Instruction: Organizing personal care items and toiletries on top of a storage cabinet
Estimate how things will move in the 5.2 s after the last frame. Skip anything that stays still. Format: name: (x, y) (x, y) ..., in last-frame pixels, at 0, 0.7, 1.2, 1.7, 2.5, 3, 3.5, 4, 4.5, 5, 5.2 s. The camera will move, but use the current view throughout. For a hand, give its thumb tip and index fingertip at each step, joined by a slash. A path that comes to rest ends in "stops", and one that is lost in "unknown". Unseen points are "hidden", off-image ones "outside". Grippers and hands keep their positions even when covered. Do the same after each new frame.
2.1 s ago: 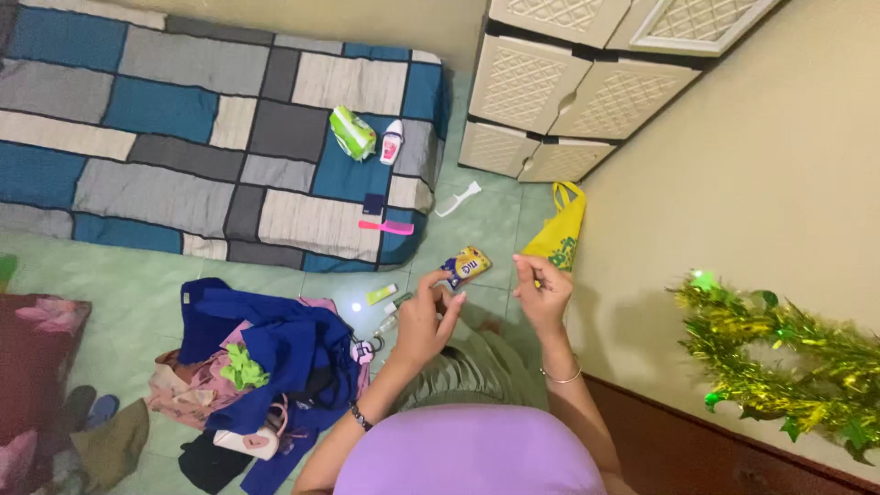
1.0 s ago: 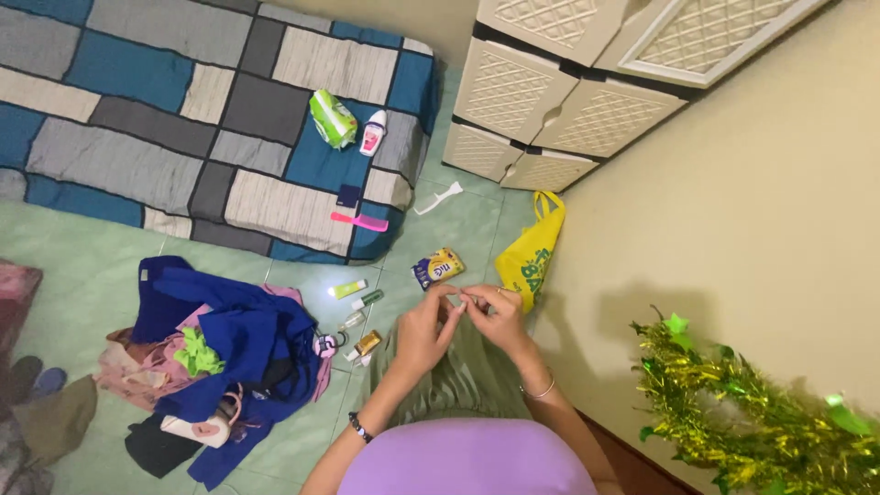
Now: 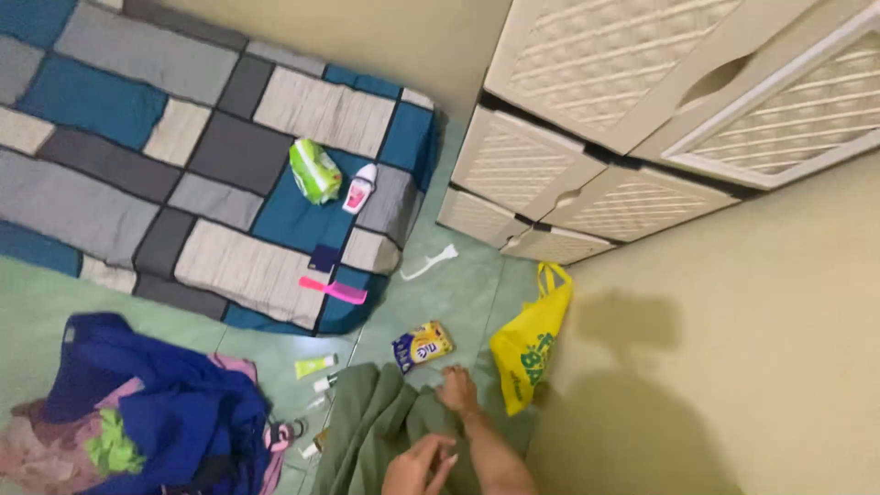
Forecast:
yellow and purple tissue pack: (422, 345) (438, 381) (419, 387) (479, 437) (534, 264) outside outside outside outside outside outside
left hand: (455, 457)/(451, 440) (419, 441)/(417, 435) (435, 425)/(406, 398) (454, 448)/(385, 384) (452, 240)/(430, 206) outside outside outside outside outside outside
right hand: (442, 382)/(448, 367) (435, 377)/(437, 376) (430, 404)/(425, 386) outside (633, 279)/(632, 246) outside outside outside outside outside outside

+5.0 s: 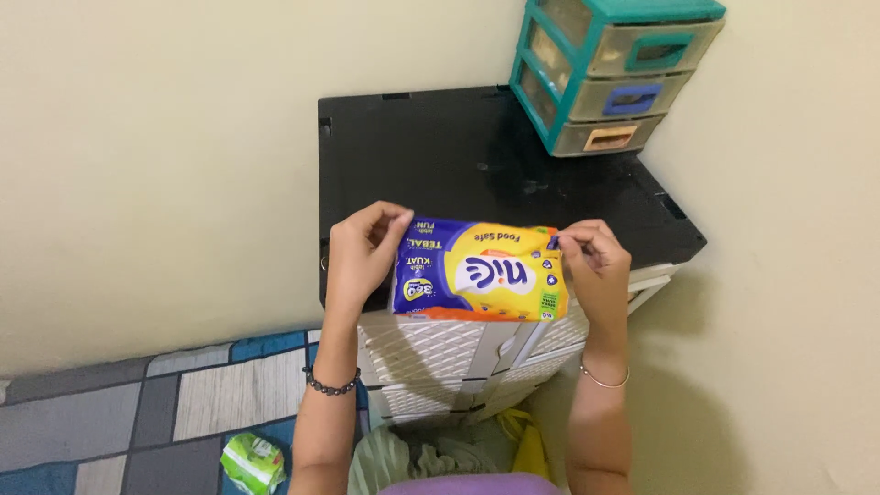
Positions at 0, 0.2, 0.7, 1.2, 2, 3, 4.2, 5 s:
yellow and purple tissue pack: (480, 269) (497, 256) (505, 242) (562, 209) (630, 110) outside hidden hidden
left hand: (407, 213)/(406, 212) (418, 271)/(390, 211) (472, 265)/(432, 213) (530, 237)/(475, 180) (567, 219)/(513, 165) (565, 228)/(554, 206) (540, 349)/(535, 325) outside
right hand: (562, 242)/(560, 239) (583, 229)/(579, 229) (615, 248)/(611, 213) (586, 258)/(624, 206) (677, 139)/(713, 103) outside (541, 340)/(539, 329) outside

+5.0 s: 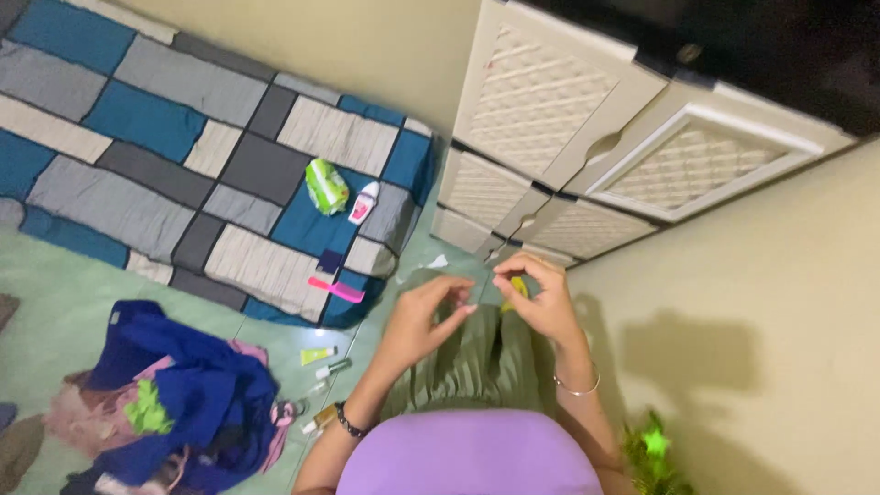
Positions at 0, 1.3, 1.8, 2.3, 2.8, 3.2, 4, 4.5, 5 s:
pink comb with red handle: (335, 289) (335, 289) (335, 289) (335, 289) (331, 277) (291, 322) (517, 344) (592, 224) (707, 23)
left hand: (471, 310)/(469, 284) (329, 458)/(320, 416) (332, 378)/(327, 352) (349, 310)/(347, 299) (312, 323)/(310, 312) (367, 345)/(372, 344) (501, 314)/(492, 317) (551, 263)/(542, 261) (567, 154)/(575, 145)
right hand: (497, 281)/(501, 272) (334, 412)/(337, 403) (371, 312)/(373, 322) (363, 284)/(386, 281) (363, 293)/(363, 292) (347, 339)/(356, 328) (520, 295)/(515, 300) (574, 252)/(567, 259) (730, 196)/(721, 192)

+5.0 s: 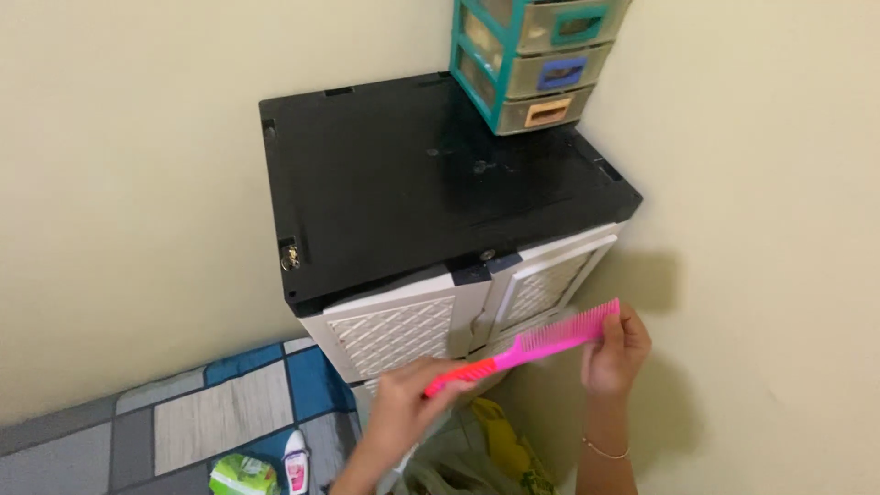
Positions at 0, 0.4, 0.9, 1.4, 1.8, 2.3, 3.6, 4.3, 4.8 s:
pink comb with red handle: (525, 349) (502, 205) (472, 162) (486, 171) (466, 178) (457, 172) hidden hidden hidden
left hand: (465, 386)/(466, 367) (443, 206)/(436, 198) (443, 168)/(435, 161) (475, 186)/(473, 175) (466, 182)/(464, 187) (481, 198)/(477, 180) outside outside outside
right hand: (612, 316)/(603, 314) (592, 229)/(597, 217) (519, 180)/(516, 153) (512, 170)/(501, 164) (501, 182)/(498, 171) (507, 179)/(496, 176) outside outside outside

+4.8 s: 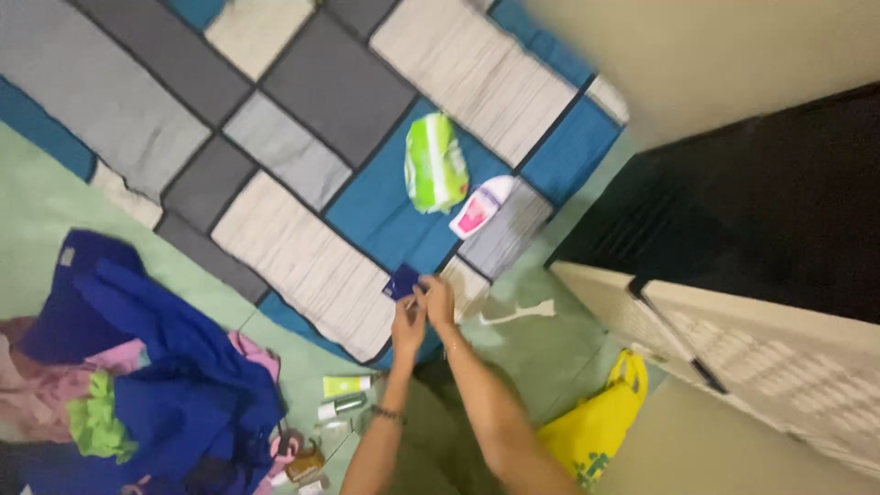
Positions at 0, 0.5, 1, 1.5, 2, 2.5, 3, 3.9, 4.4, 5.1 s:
dark blue compact case: (403, 283) (407, 327) outside outside outside hidden hidden hidden hidden hidden
left hand: (422, 303)/(413, 298) (400, 338)/(378, 327) outside outside outside unknown
right hand: (413, 287)/(419, 279) (411, 322)/(411, 315) outside outside outside unknown

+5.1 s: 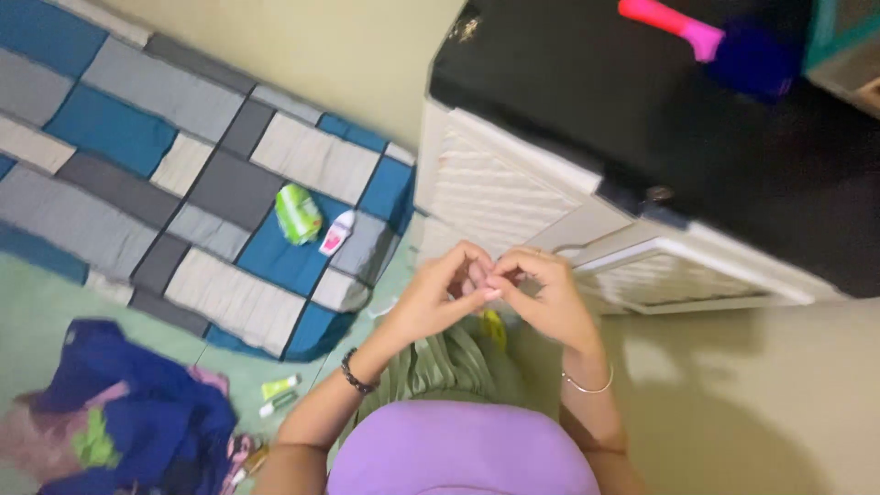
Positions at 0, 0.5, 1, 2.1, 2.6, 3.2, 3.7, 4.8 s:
lime green tube with white cap: (279, 386) (279, 386) (279, 386) (279, 386) (295, 363) (317, 388) (283, 429) outside
left hand: (494, 293)/(489, 271) (360, 449)/(356, 407) outside (219, 449)/(219, 429) (294, 374)/(294, 368) (280, 404)/(269, 394) (255, 452)/(257, 429) outside/(337, 485)
right hand: (494, 281)/(497, 279) (370, 420)/(372, 420) outside (265, 404)/(268, 406) (305, 374)/(308, 366) (319, 394)/(328, 390) (324, 429)/(337, 416) (397, 447)/(406, 429)

